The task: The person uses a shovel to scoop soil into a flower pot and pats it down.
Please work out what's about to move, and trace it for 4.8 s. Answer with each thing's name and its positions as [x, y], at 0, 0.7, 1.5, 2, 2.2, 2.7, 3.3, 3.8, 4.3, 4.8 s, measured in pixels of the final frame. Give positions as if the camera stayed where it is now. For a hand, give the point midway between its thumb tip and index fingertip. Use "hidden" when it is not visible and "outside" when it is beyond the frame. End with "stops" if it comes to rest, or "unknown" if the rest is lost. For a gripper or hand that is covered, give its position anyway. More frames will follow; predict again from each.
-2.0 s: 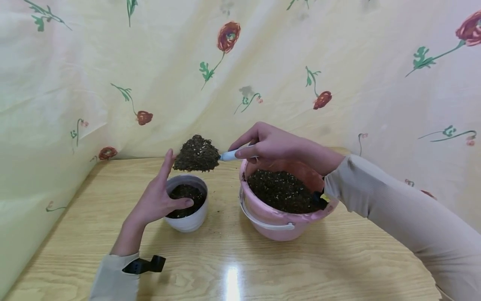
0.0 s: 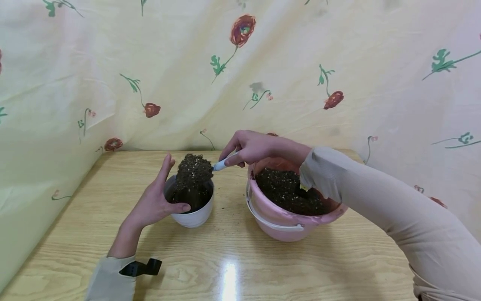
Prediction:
small light blue garden shovel: [215, 167] [213, 171] [211, 172] [212, 172] [214, 171] [221, 168] [238, 157] [265, 147] [299, 146] [314, 162]
right hand: [229, 164] [225, 170] [227, 170] [227, 167] [229, 165] [236, 160] [255, 150] [286, 140] [323, 142] [337, 161]

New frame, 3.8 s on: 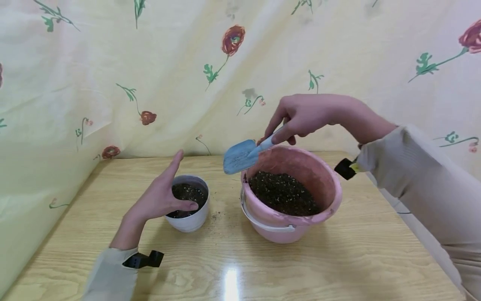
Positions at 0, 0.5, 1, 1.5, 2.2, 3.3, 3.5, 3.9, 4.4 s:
small light blue garden shovel: [256, 150] [288, 149] [305, 164] [313, 171] [311, 171] [281, 181] [281, 184] [282, 187] [284, 190]
left hand: [198, 177] [228, 171] [257, 173] [269, 174] stops
right hand: [275, 143] [311, 144] [326, 163] [330, 174] [327, 174] [300, 178] [299, 181] [299, 183] [303, 186]

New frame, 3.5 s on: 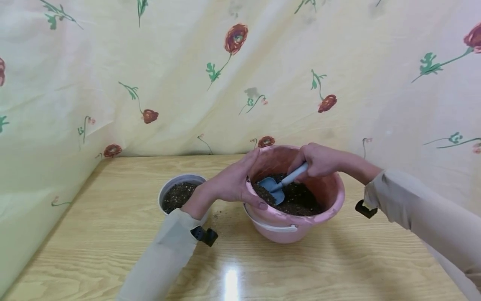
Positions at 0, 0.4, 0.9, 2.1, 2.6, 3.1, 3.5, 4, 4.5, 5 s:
small light blue garden shovel: [283, 183] [283, 187] [286, 189] [289, 190] [288, 185] [290, 184] [294, 182] [300, 177] [302, 172] [299, 171]
right hand: [301, 180] [301, 183] [305, 186] [310, 186] [311, 184] [312, 184] [319, 183] [324, 181] stops

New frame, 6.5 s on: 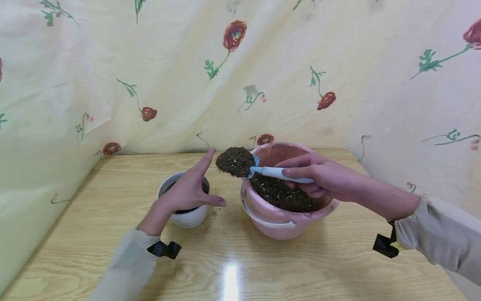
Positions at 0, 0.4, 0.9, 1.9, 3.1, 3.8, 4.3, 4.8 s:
small light blue garden shovel: [259, 170] [243, 169] [225, 170] [213, 179] [210, 174] [241, 159] [277, 153] [308, 156]
left hand: [228, 174] [216, 174] [199, 178] [187, 187] unknown
right hand: [286, 175] [268, 170] [250, 171] [233, 177] [219, 165] [268, 144] [307, 143] [329, 154]

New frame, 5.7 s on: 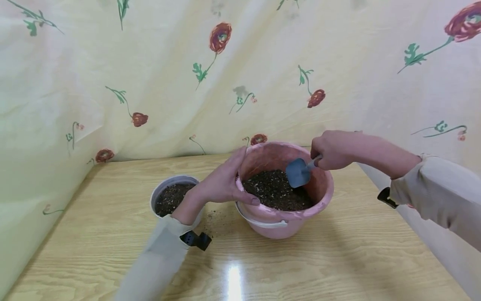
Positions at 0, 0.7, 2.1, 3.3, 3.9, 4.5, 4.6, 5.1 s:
small light blue garden shovel: [308, 167] [291, 168] [277, 179] [286, 174] [290, 167] [290, 166] [289, 166] [275, 168]
right hand: [324, 163] [307, 168] [299, 176] [314, 176] [318, 173] [316, 177] [315, 177] [302, 179]

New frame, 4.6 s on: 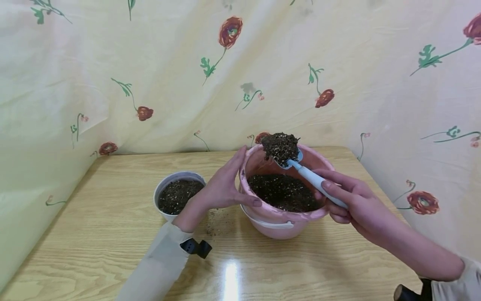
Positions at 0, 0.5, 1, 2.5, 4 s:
small light blue garden shovel: [298, 166] [283, 168] [262, 170] [207, 194] [206, 183]
left hand: [261, 173] [250, 172] [227, 171] [180, 189] unknown
right hand: [324, 179] [311, 181] [289, 182] [225, 205] [224, 201]

